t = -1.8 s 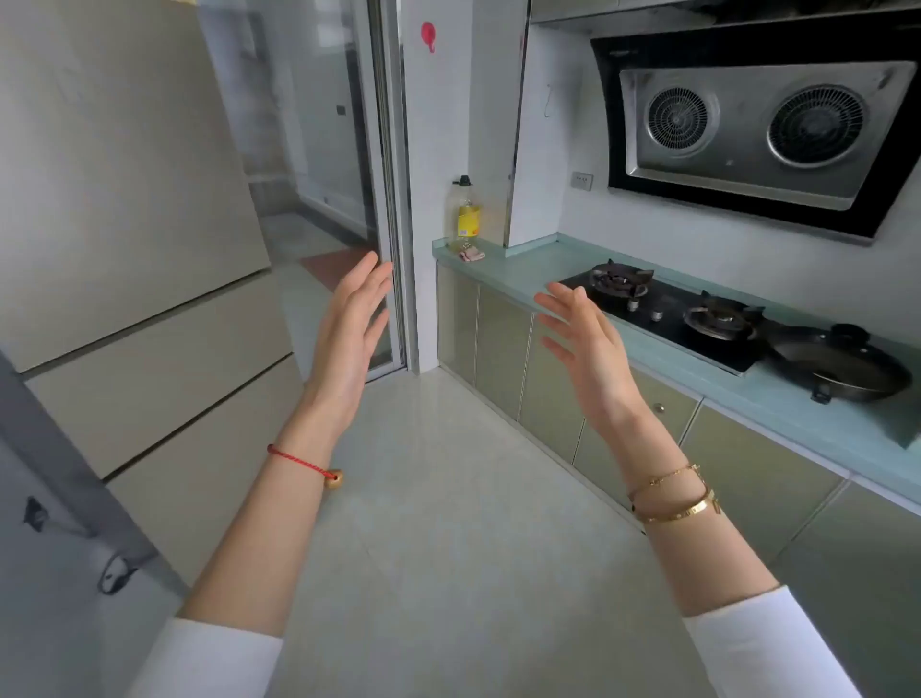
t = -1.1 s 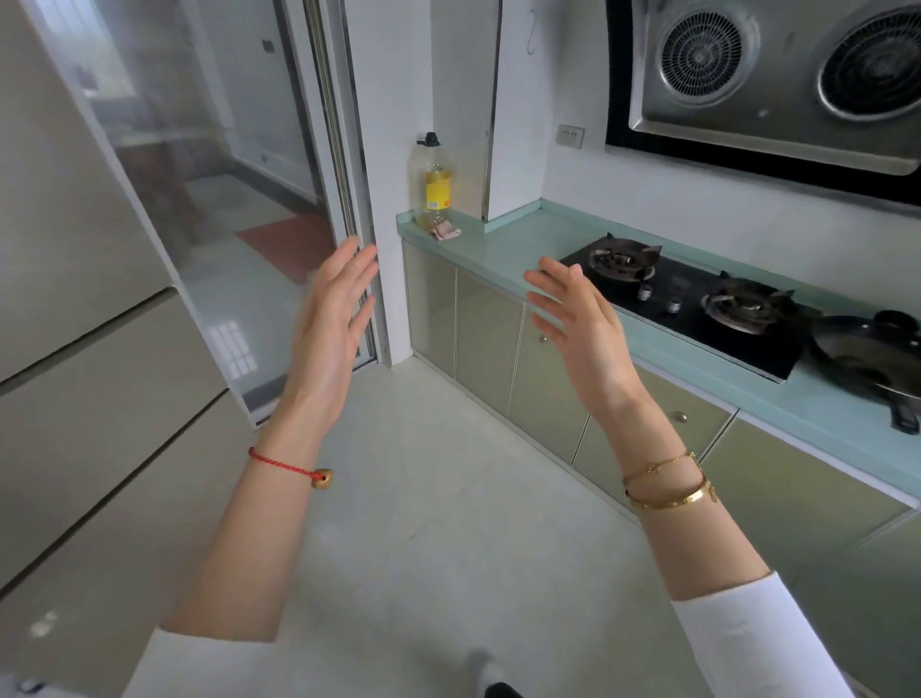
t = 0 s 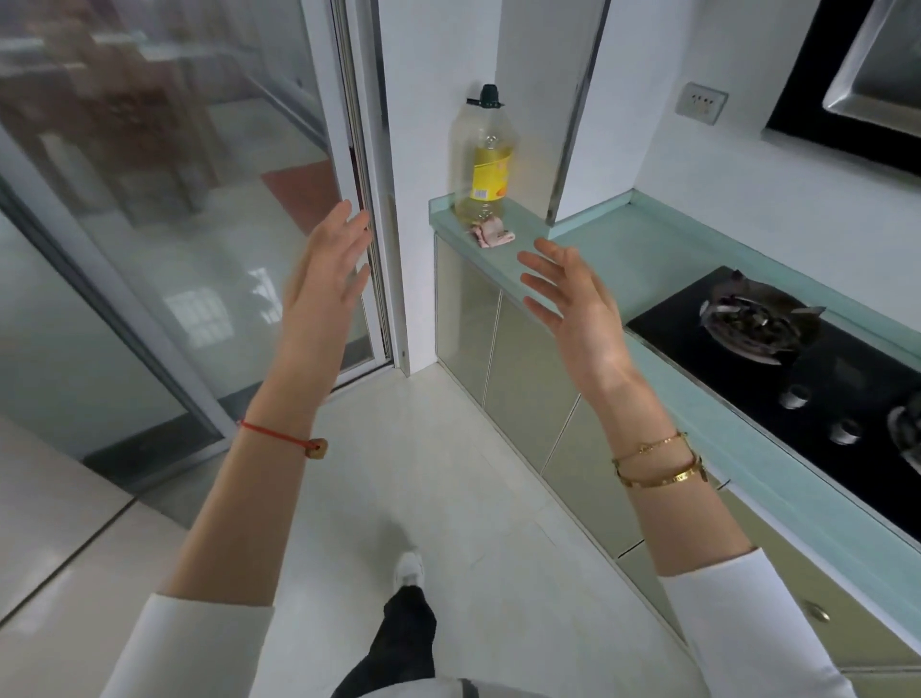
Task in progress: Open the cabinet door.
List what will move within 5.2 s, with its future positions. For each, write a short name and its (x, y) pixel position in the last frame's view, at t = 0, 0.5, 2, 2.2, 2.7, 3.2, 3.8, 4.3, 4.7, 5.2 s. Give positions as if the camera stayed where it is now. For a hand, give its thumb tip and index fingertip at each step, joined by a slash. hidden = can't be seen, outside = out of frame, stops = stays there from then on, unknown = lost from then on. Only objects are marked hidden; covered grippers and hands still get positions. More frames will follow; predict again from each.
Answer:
pale green cabinet door: (465, 319) (465, 319) (465, 319) (465, 319) (465, 319) (467, 317) (447, 324) (420, 326) (398, 322) (381, 310)
left hand: (357, 231)/(355, 202) (370, 119)/(378, 108) (431, 188)/(440, 189) (441, 218)/(450, 218) (476, 275)/(480, 271) (485, 282)/(489, 273) (454, 295)/(461, 282) (414, 316)/(405, 294) (381, 311)/(374, 295) (363, 297)/(346, 273)
right hand: (569, 249)/(535, 243) (507, 144)/(490, 142) (482, 198)/(484, 200) (479, 221)/(482, 222) (489, 291)/(492, 286) (493, 294)/(502, 286) (465, 294)/(466, 288) (414, 292)/(421, 293) (374, 287)/(376, 280) (347, 274)/(344, 254)

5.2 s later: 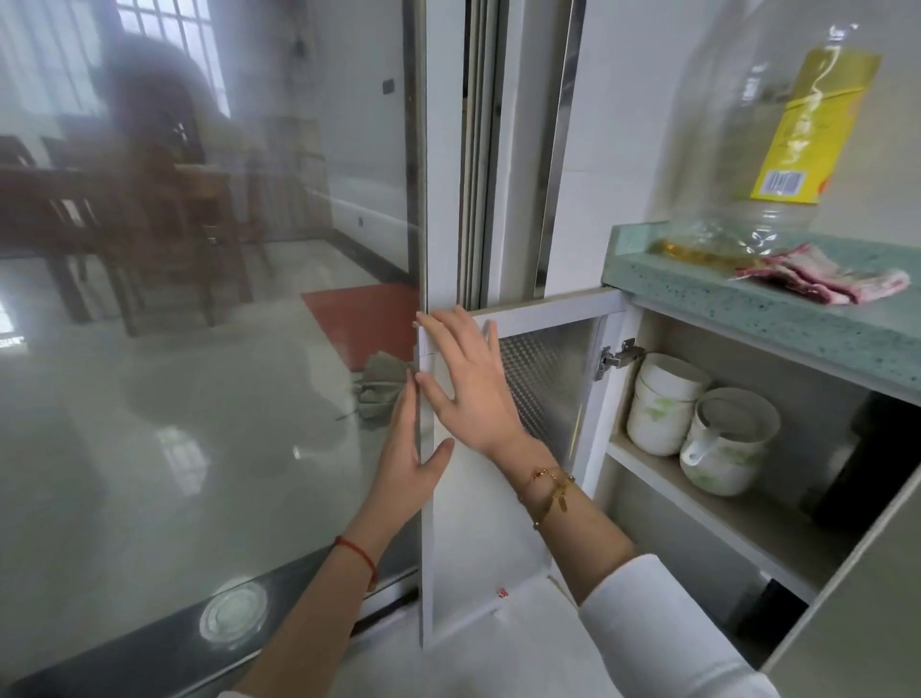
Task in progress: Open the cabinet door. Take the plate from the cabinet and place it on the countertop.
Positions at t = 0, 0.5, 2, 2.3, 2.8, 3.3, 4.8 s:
pale green cabinet door: (497, 475) (452, 541) stops
pale green cabinet door: (863, 626) (863, 626) (777, 600) (775, 691) outside hidden outside
left hand: (454, 436)/(417, 368) (471, 431)/(472, 414) (903, 591)/(911, 565) outside unknown
right hand: (423, 367)/(424, 315) (521, 375)/(522, 340) outside outside unknown

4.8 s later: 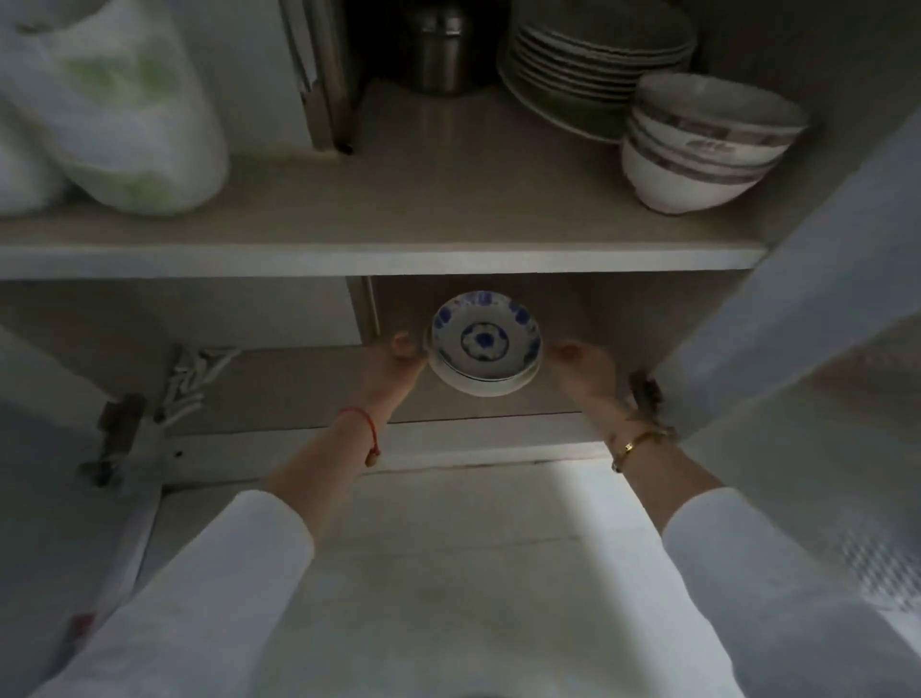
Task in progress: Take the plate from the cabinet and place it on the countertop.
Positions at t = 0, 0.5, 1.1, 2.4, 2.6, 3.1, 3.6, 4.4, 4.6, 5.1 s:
left hand: (432, 352)/(418, 341) (444, 342)/(439, 338) (443, 356)/(446, 345) unknown

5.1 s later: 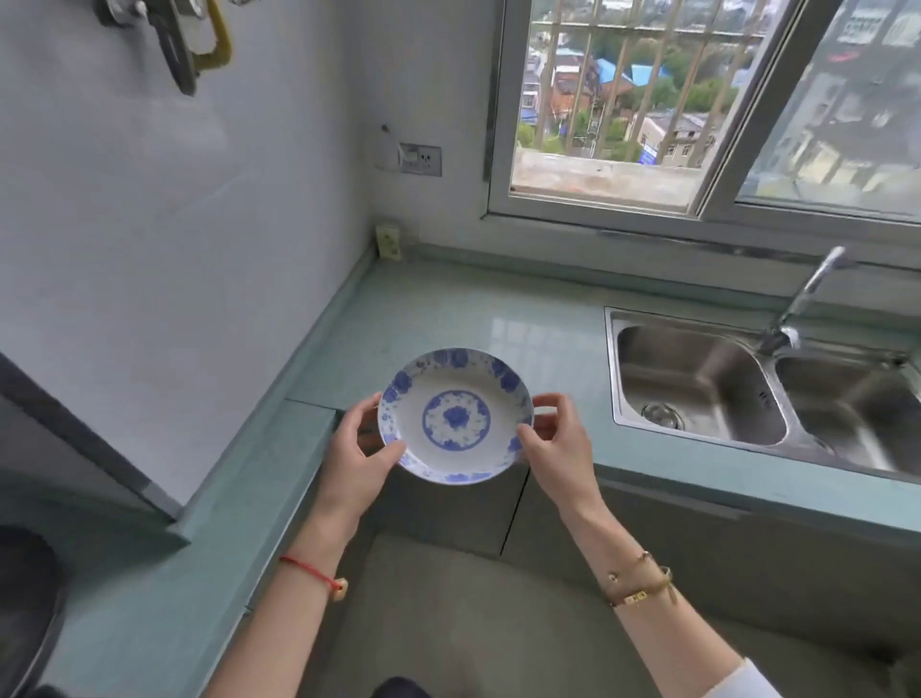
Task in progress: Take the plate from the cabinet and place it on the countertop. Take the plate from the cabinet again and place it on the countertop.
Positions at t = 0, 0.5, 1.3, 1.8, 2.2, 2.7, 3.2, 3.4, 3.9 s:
blue and white floral plate: (455, 416) (433, 288) (437, 284) (438, 284) (440, 283) (440, 283) (440, 283) hidden hidden
left hand: (401, 446)/(388, 397) (400, 301)/(392, 277) (413, 289)/(407, 275) (415, 284)/(404, 275) (410, 254)/(406, 247) (387, 274)/(377, 265) (325, 567)/(284, 568) outside unknown
right hand: (522, 423)/(529, 405) (473, 294)/(477, 285) (463, 293)/(467, 284) (462, 289)/(473, 286) (465, 254)/(464, 257) (454, 258)/(446, 256) (367, 433)/(348, 437) outside unknown

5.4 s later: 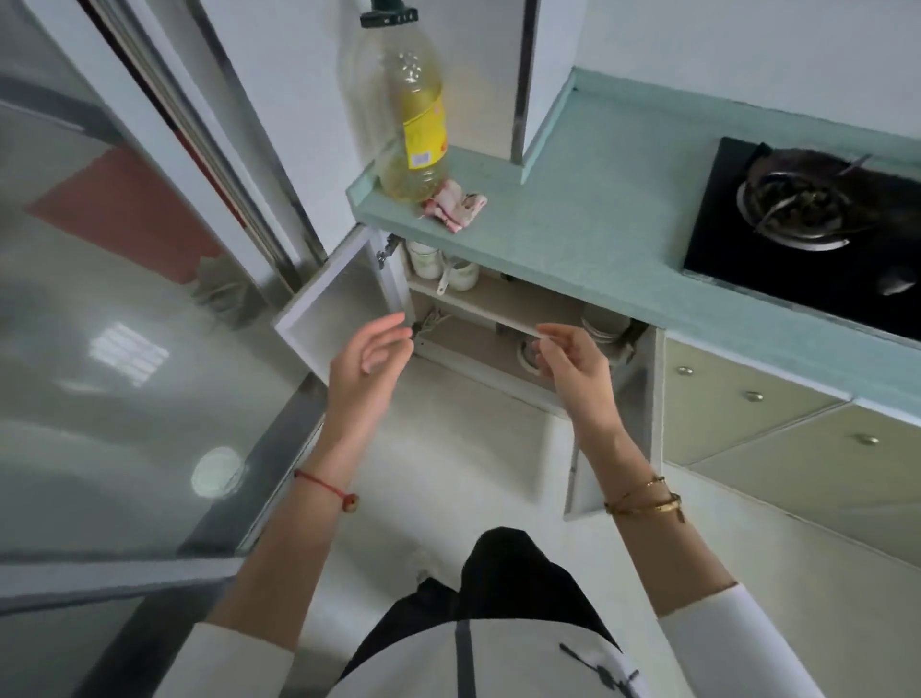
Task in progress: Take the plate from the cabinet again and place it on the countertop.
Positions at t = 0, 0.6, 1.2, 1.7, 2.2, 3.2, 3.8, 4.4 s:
blue and white floral plate: (532, 354) (532, 354) (532, 354) (543, 352) (545, 352) (516, 351) (563, 271) (673, 358)
left hand: (410, 344)/(406, 319) (475, 282)/(478, 269) (504, 348)/(506, 339) (525, 344)/(524, 335) (526, 353)/(531, 344) (489, 355)/(493, 334) (510, 272)/(526, 239) (616, 312)/(662, 276)
right hand: (545, 344)/(539, 333) (568, 319)/(566, 313) (548, 368)/(549, 367) (564, 361)/(567, 358) (563, 365)/(568, 358) (542, 374)/(552, 364) (608, 315)/(625, 289) (710, 456)/(761, 443)

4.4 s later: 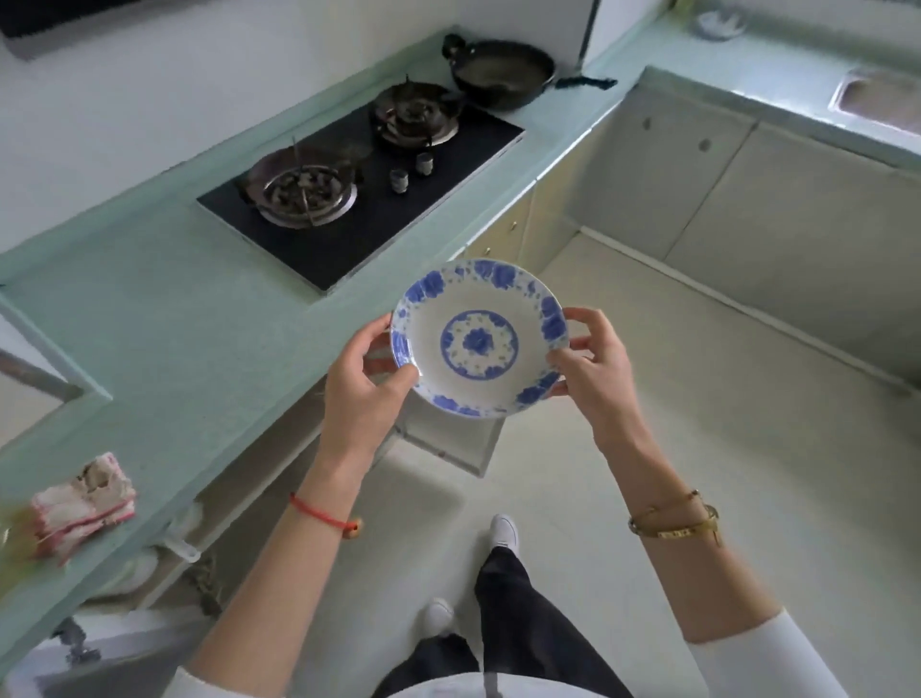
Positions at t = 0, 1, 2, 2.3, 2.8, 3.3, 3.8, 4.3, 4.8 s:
blue and white floral plate: (479, 340) (819, 146) (844, 8) outside outside (805, 14) (789, 38) (790, 39) (798, 26)
left hand: (418, 365)/(405, 315) (749, 160)/(761, 122) (807, 12)/outside outside outside (781, 18)/(782, 9) (767, 40)/(763, 34) (767, 39)/(765, 32) (779, 5)/outside
right hand: (554, 349)/(554, 314) (860, 192)/(865, 160) (870, 35)/(879, 21) (881, 5)/outside (860, 0)/outside (819, 31)/(827, 22) (805, 48)/(813, 45) (808, 48)/(815, 44) (828, 8)/(827, 11)

